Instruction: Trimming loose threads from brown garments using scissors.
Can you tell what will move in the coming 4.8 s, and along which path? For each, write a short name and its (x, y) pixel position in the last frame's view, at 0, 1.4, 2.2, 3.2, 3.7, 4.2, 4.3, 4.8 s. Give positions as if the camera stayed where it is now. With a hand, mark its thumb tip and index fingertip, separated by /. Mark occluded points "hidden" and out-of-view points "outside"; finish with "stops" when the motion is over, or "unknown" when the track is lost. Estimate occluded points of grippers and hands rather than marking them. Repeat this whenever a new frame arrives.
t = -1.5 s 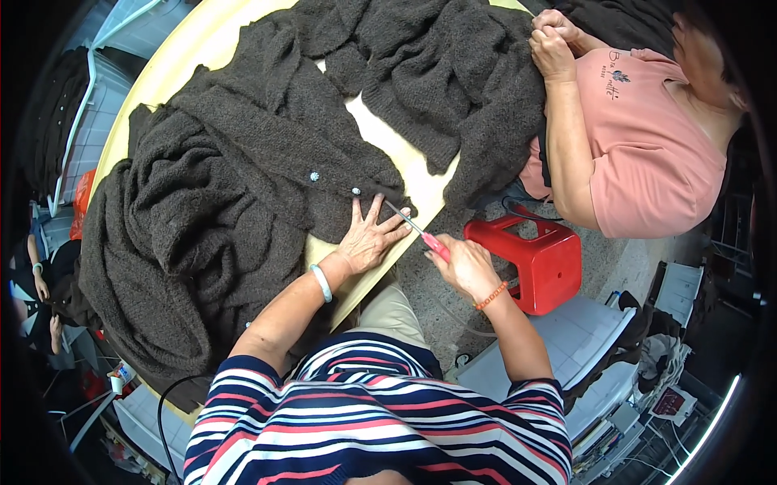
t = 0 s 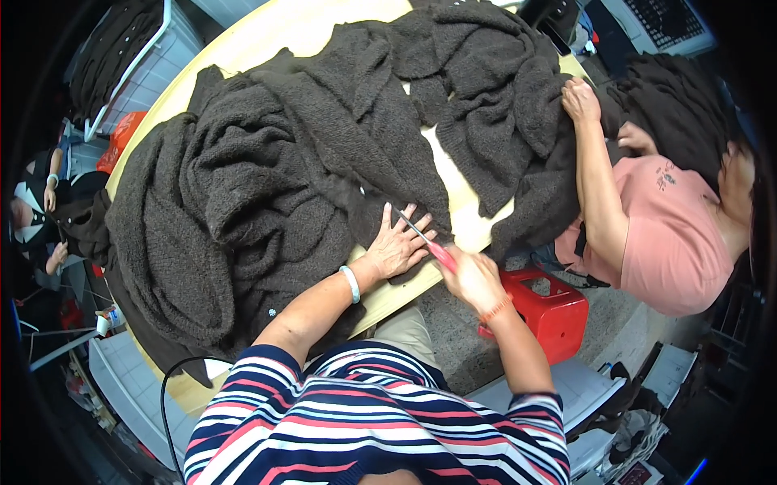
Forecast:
red-handled thread trimming tool: (432, 246) (455, 247) (288, 272) (309, 259) (271, 232) (264, 264) (256, 295) (250, 313)
brown buttoned cardigan: (361, 139) (416, 83) (369, 108) (369, 108) (369, 108) (369, 108) (369, 108) hidden
brown buttoned cardigan: (164, 242) (164, 242) (164, 242) (178, 238) (179, 248) (183, 260) (178, 262) (189, 251)
left hand: (424, 255)/(432, 233) (476, 179)/(485, 147) (172, 310)/(162, 308) (140, 240)/(121, 234) (137, 313)/(139, 302) (170, 319)/(168, 304) (172, 319)/(168, 308) (201, 312)/(196, 304)
right hand: (440, 265)/(446, 255) (459, 262)/(457, 247) (299, 296)/(289, 274) (321, 278)/(312, 258) (285, 253)/(274, 234) (281, 282)/(264, 266) (277, 311)/(258, 293) (274, 328)/(256, 308)

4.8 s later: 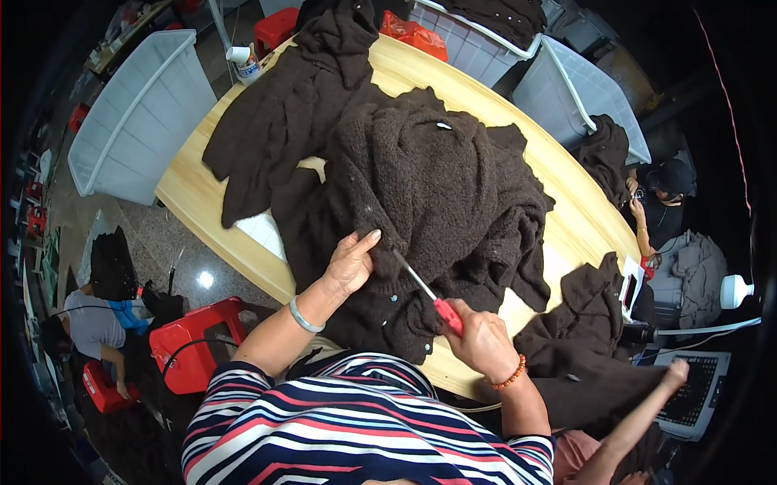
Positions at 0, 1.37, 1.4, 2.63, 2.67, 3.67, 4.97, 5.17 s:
red-handled thread trimming tool: (437, 302) (414, 269) (415, 269) (374, 297) (374, 298) (392, 323) (447, 294) (423, 284)
brown buttoned cardigan: (415, 194) (410, 190) (410, 190) (400, 202) (399, 200) (388, 185) (370, 175) (374, 179)
left hand: (377, 232)/(384, 224) (307, 158)/(332, 156) (306, 157)/(327, 155) (322, 222)/(329, 216) (320, 225)/(326, 220) (310, 236)/(304, 217) (367, 187)/(365, 171) (366, 196)/(367, 181)
right hand: (442, 330)/(446, 307) (414, 294)/(415, 272) (414, 295)/(415, 272) (394, 320)/(401, 303) (393, 322)/(399, 306) (409, 346)/(410, 323) (450, 316)/(453, 290) (434, 308)/(434, 281)

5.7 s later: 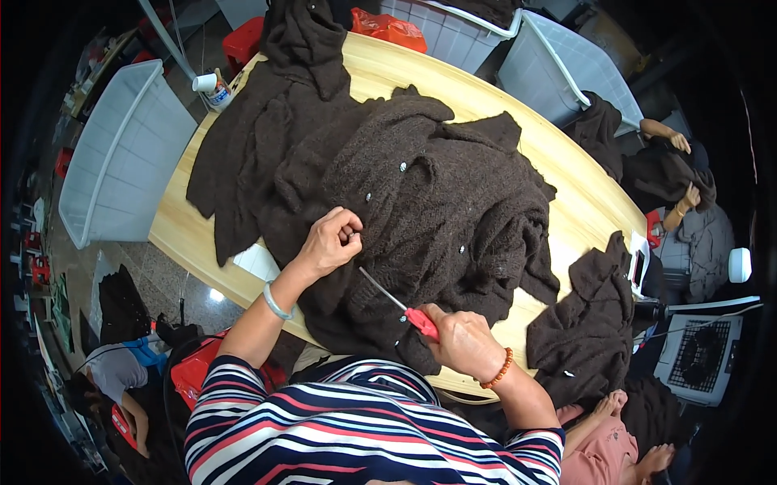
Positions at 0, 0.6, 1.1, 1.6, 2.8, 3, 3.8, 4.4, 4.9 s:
red-handled thread trimming tool: (408, 312) (396, 285) (413, 242) (402, 236) (402, 215) (403, 217) (389, 265) (387, 286) (358, 271)
brown buttoned cardigan: (370, 194) (367, 178) (359, 160) (363, 153) (361, 152) (357, 154) (341, 162) (330, 166) (331, 172)
left hand: (356, 232)/(354, 227) (364, 206)/(364, 200) (380, 164)/(380, 153) (372, 154)/(372, 143) (387, 167)/(390, 165) (379, 163)/(386, 159) (357, 223)/(368, 201) (325, 216)/(332, 194) (314, 208)/(312, 199)
right hand: (430, 333)/(426, 308) (416, 312)/(420, 287) (413, 269)/(422, 249) (411, 264)/(415, 247) (417, 238)/(430, 227) (414, 244)/(425, 233) (403, 289)/(410, 274) (410, 309)/(409, 290) (377, 296)/(377, 276)

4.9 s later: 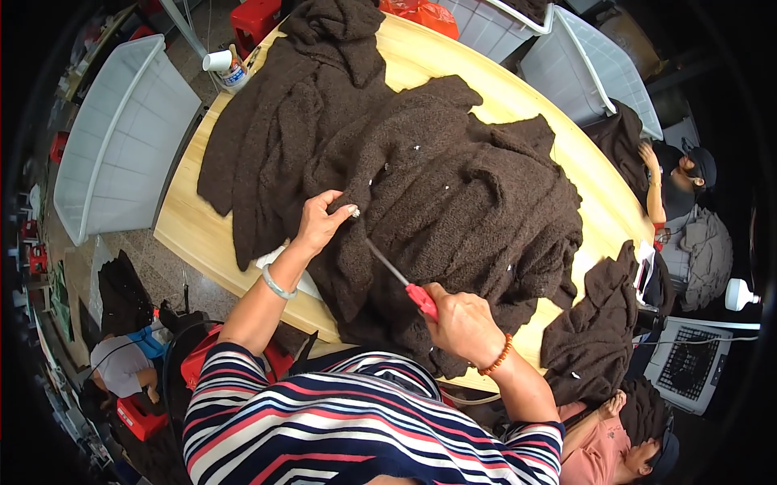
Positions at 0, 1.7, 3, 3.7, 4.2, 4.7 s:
red-handled thread trimming tool: (409, 286) (475, 301) (508, 332) (471, 345) (509, 320) (509, 312)
brown buttoned cardigan: (461, 218) (461, 218) (437, 202) (426, 206) (435, 203) (437, 199)
right hand: (429, 313)/(429, 292) (472, 326)/(478, 303) (503, 351)/(511, 333) (485, 361)/(489, 343) (507, 342)/(512, 326) (509, 333)/(515, 319)

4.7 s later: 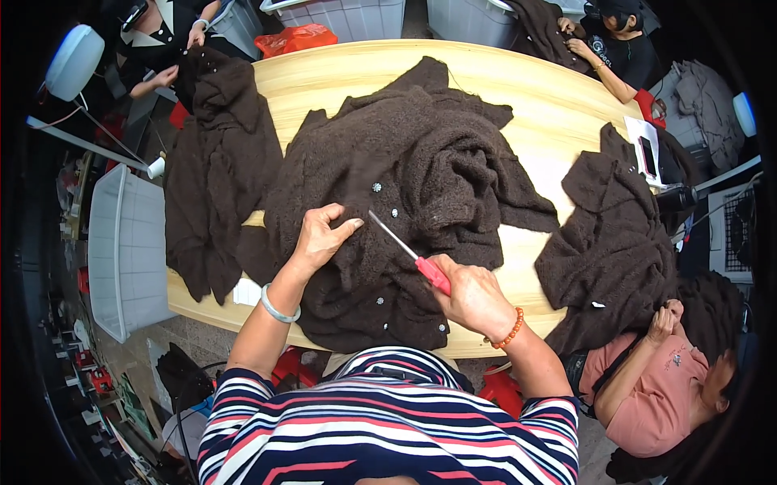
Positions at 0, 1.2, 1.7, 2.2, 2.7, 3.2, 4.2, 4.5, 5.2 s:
red-handled thread trimming tool: (419, 261) (432, 259) (404, 306) (452, 265) (463, 270) (463, 276) (436, 272) (405, 269) (272, 262)
brown buttoned cardigan: (344, 188) (345, 185) (337, 189) (289, 200) (304, 182) (314, 180) (284, 166) (282, 167) (268, 177)
left hand: (360, 222)/(353, 219) (359, 215)/(351, 210) (347, 230)/(351, 223) (220, 188)/(228, 189) (306, 220)/(285, 196) (271, 213)/(274, 210) (251, 234)/(230, 232) (250, 230)/(253, 236) (251, 240)/(251, 239)
right hand: (430, 284)/(433, 267) (440, 283)/(439, 263) (427, 322)/(425, 303) (456, 290)/(453, 270) (463, 293)/(466, 275) (465, 298)/(466, 279) (443, 295)/(441, 274) (417, 292)/(409, 270) (285, 271)/(288, 258)

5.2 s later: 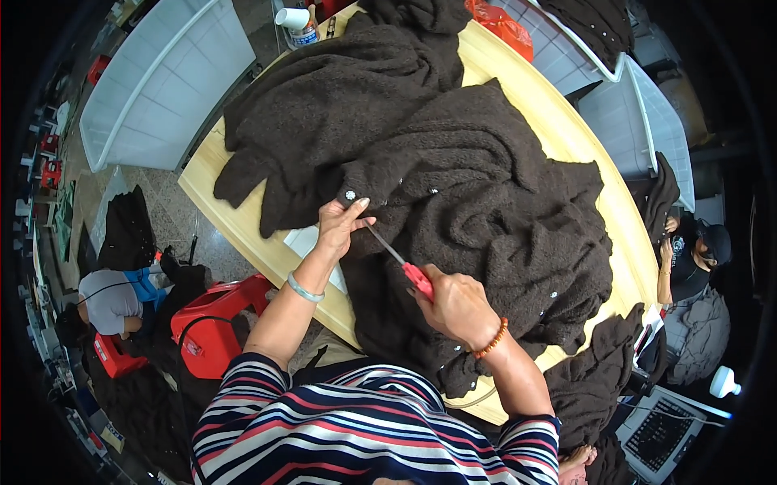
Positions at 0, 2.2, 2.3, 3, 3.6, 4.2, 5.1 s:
red-handled thread trimming tool: (406, 266) (469, 261) (471, 260) (464, 270) (457, 267) (423, 265) (452, 302)
left hand: (363, 199)/(363, 196) (438, 196)/(441, 199) (441, 196)/(442, 199) (413, 177)/(419, 179) (345, 184)/(355, 182) (382, 209)/(383, 201) (359, 229)/(358, 220)
right hand: (422, 290)/(429, 276) (464, 287)/(472, 271) (465, 287)/(474, 271) (465, 293)/(476, 279) (457, 292)/(465, 275) (431, 288)/(441, 273) (456, 328)/(462, 309)

